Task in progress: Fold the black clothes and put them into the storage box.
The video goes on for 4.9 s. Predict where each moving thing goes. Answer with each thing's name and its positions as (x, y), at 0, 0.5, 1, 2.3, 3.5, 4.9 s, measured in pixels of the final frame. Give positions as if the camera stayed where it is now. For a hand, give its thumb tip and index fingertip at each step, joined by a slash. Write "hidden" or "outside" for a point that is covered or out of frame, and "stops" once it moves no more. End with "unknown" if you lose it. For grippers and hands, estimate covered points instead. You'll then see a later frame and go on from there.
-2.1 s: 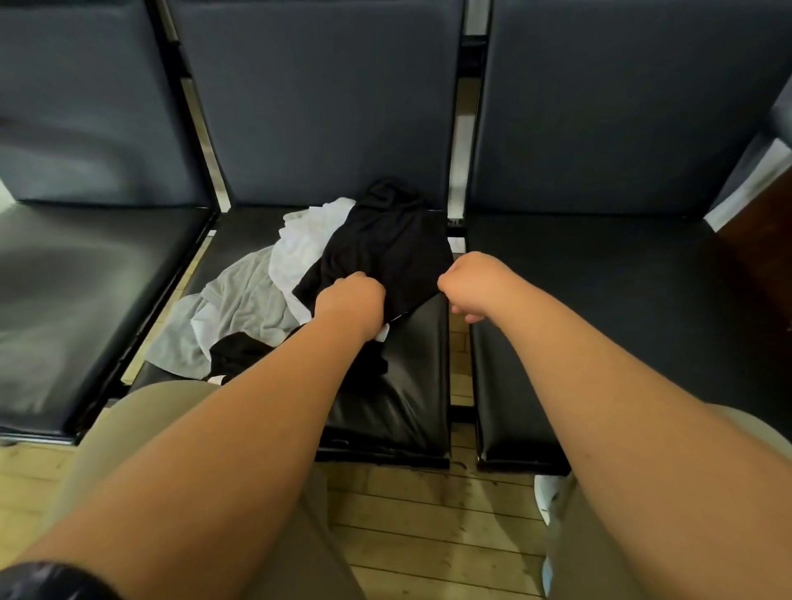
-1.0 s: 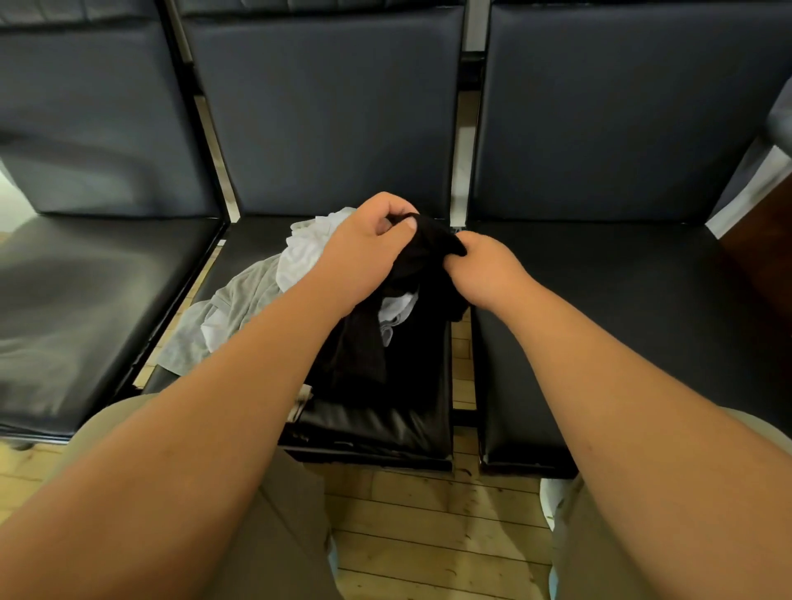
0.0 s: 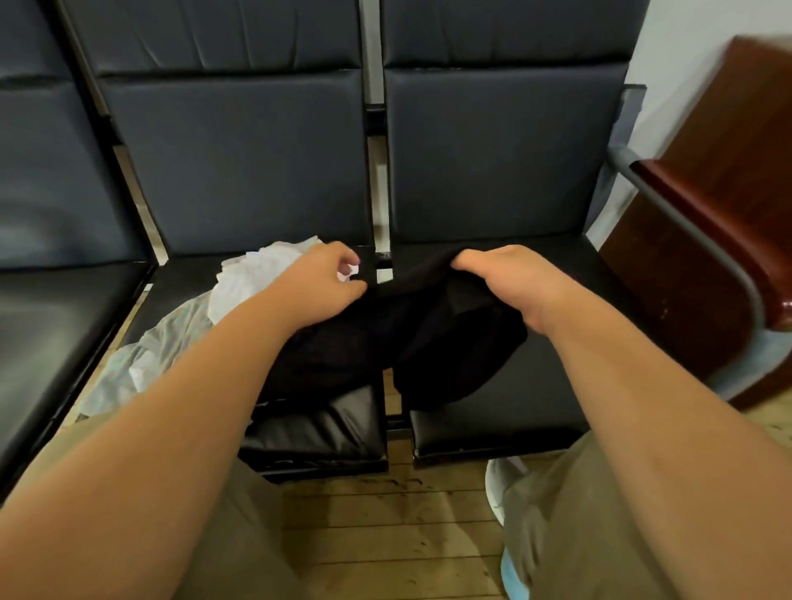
black tank top: (415, 324) (404, 329) (372, 317) (358, 267) (554, 407) (543, 412)
left hand: (363, 285)/(359, 266) (423, 281)/(417, 278) (331, 203)/(342, 228) (315, 216)/(331, 226) (545, 381)/(534, 391) (497, 323)/(488, 321)
right hand: (446, 262)/(446, 283) (427, 250)/(421, 277) (397, 307)/(393, 311) (415, 234)/(410, 261) (581, 321)/(577, 321) (751, 291)/(730, 267)

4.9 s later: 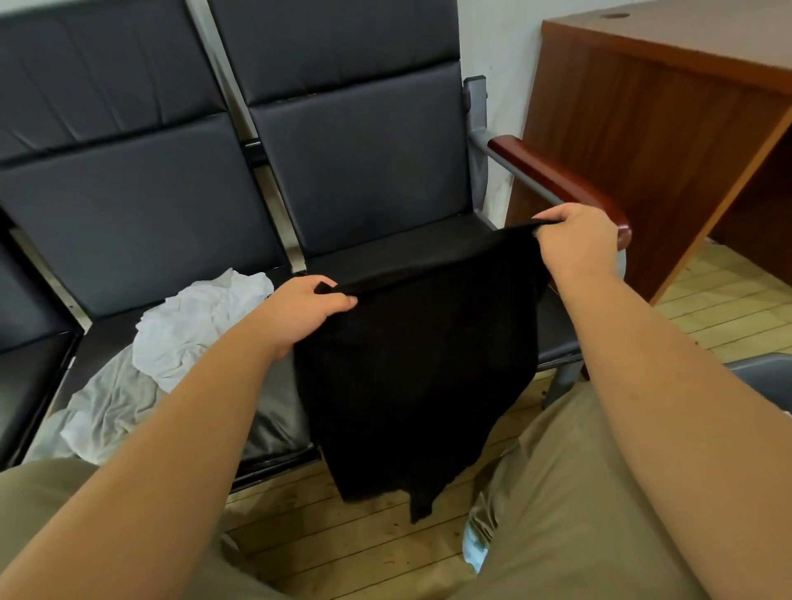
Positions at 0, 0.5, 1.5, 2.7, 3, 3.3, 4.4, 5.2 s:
black tank top: (418, 365) (428, 319) (441, 334) (444, 327) (444, 366) (450, 336) (447, 316) (427, 333)
left hand: (358, 301)/(353, 301) (330, 278)/(318, 269) (367, 293)/(359, 285) (360, 274)/(358, 272) (375, 291)/(376, 286) (361, 284)/(363, 279) (348, 268)/(348, 263) (324, 258)/(315, 253)
right hand: (550, 227)/(534, 212) (541, 184)/(536, 171) (527, 217)/(522, 217) (523, 208)/(521, 212) (506, 282)/(498, 286) (575, 209)/(570, 216) (547, 193)/(541, 195) (466, 213)/(475, 216)

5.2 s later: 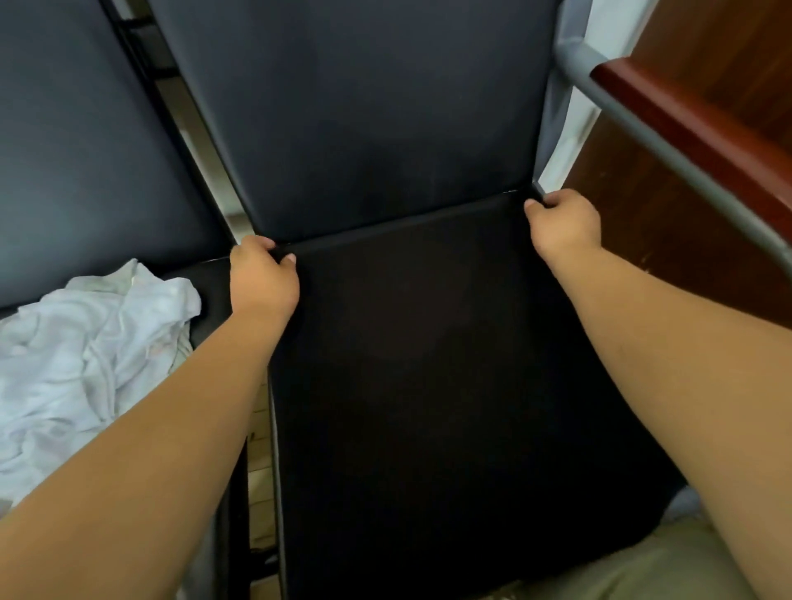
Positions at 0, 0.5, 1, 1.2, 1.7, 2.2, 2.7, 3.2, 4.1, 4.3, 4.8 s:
black tank top: (445, 390) (442, 398) (440, 389) (447, 390) (455, 402) (455, 402) (450, 413) (449, 399) (456, 434) (472, 471) (481, 427)
left hand: (288, 256)/(273, 245) (341, 300)/(304, 273) (341, 278)/(307, 253) (339, 280)/(303, 254) (421, 487)/(406, 444) outside outside outside/(441, 589) outside outside (410, 433)/(415, 414)
right hand: (533, 199)/(544, 202) (470, 257)/(503, 226) (468, 239)/(504, 212) (473, 219)/(510, 203) (638, 372)/(647, 367) outside/(629, 575) (583, 594)/(607, 549) (572, 584)/(574, 573) outside/(635, 599) outside/(666, 573) (599, 345)/(625, 351)

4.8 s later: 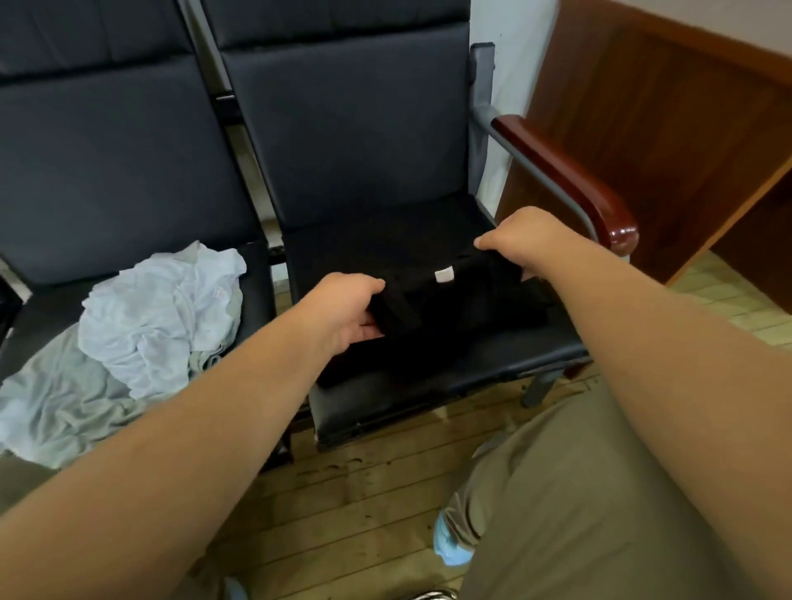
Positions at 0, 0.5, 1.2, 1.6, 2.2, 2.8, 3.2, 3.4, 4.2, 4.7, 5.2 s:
black tank top: (418, 285) (399, 264) (384, 262) (384, 262) (408, 257) (403, 275) (397, 311) (397, 311) (368, 328) (358, 315) (403, 296)
left hand: (383, 285)/(386, 285) (354, 236)/(357, 239) (336, 291)/(325, 286) (335, 311)/(326, 315) (366, 307)/(362, 289) (374, 339)/(385, 322) (316, 365)/(312, 359) (327, 362)/(311, 379) (319, 375)/(313, 368) (290, 355)/(286, 324) (387, 331)/(374, 301)
right hand: (473, 245)/(490, 252) (428, 204)/(434, 206) (410, 228)/(404, 234) (468, 250)/(469, 257) (494, 257)/(507, 234) (451, 304)/(460, 301) (424, 311)/(443, 318) (375, 284)/(385, 293) (309, 276)/(298, 251) (287, 223)/(280, 233) (369, 226)/(347, 225)

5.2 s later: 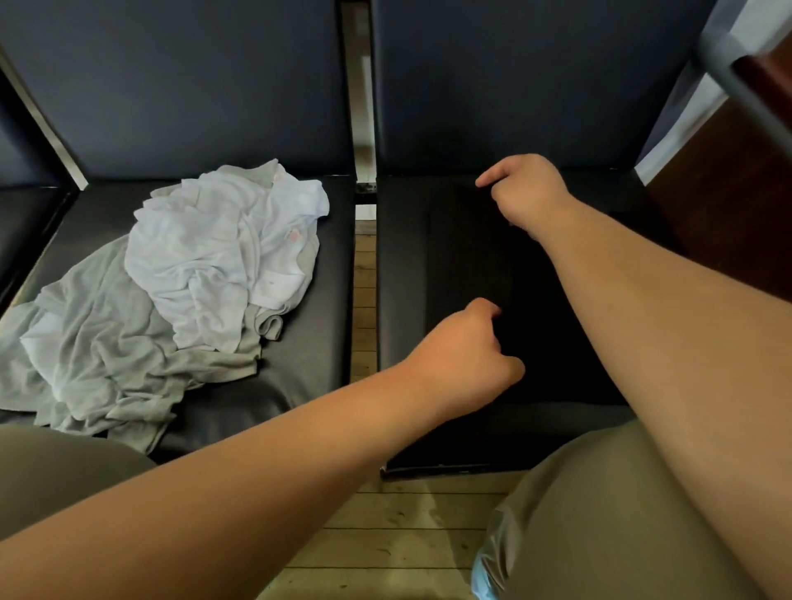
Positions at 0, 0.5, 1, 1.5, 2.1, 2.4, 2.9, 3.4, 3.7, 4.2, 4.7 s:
black tank top: (526, 297) (531, 303) (495, 307) (484, 304) (466, 262) (436, 272) (420, 282) (459, 295) (467, 307) (463, 321) (474, 332)
left hand: (519, 363)/(500, 305) (491, 382)/(483, 317) (457, 356)/(466, 325) (545, 442)/(534, 398) (447, 334)/(486, 335) (383, 284)/(378, 286) (372, 286)/(357, 255) (431, 326)/(434, 320) (449, 310)/(452, 302) (429, 324)/(434, 297) (448, 295)/(450, 284)
right hand: (505, 189)/(474, 181) (530, 210)/(509, 209) (551, 227)/(535, 231) (609, 293)/(629, 290) (555, 195)/(555, 170) (506, 178)/(506, 154) (447, 228)/(440, 232) (476, 331)/(467, 309) (448, 394)/(485, 318) (500, 320)/(491, 331) (528, 304)/(518, 301)

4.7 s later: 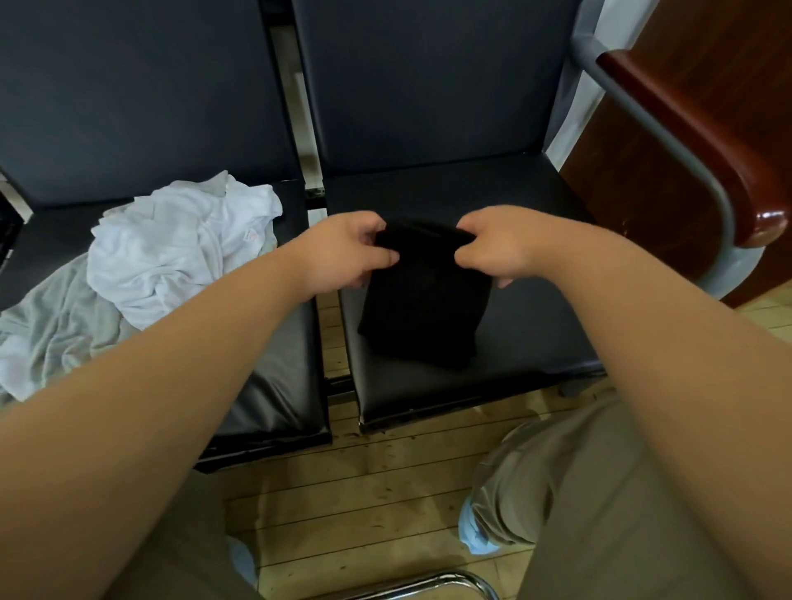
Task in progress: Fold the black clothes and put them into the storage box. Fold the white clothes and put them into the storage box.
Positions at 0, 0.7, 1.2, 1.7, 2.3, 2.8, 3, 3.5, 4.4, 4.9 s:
black tank top: (423, 291) (416, 287) (426, 312) (592, 244) outside outside outside (769, 554) hidden hidden
left hand: (395, 259)/(396, 250) (379, 261)/(359, 259) (412, 300)/(397, 287) (586, 209)/(586, 181) outside outside outside (780, 447)/(781, 442) (470, 186)/(482, 200) (142, 259)/(162, 270)
right hand: (461, 257)/(454, 258) (434, 256)/(443, 245) (439, 301)/(453, 276) (643, 226)/(664, 183) outside outside outside outside (510, 177)/(496, 197) (266, 239)/(259, 263)

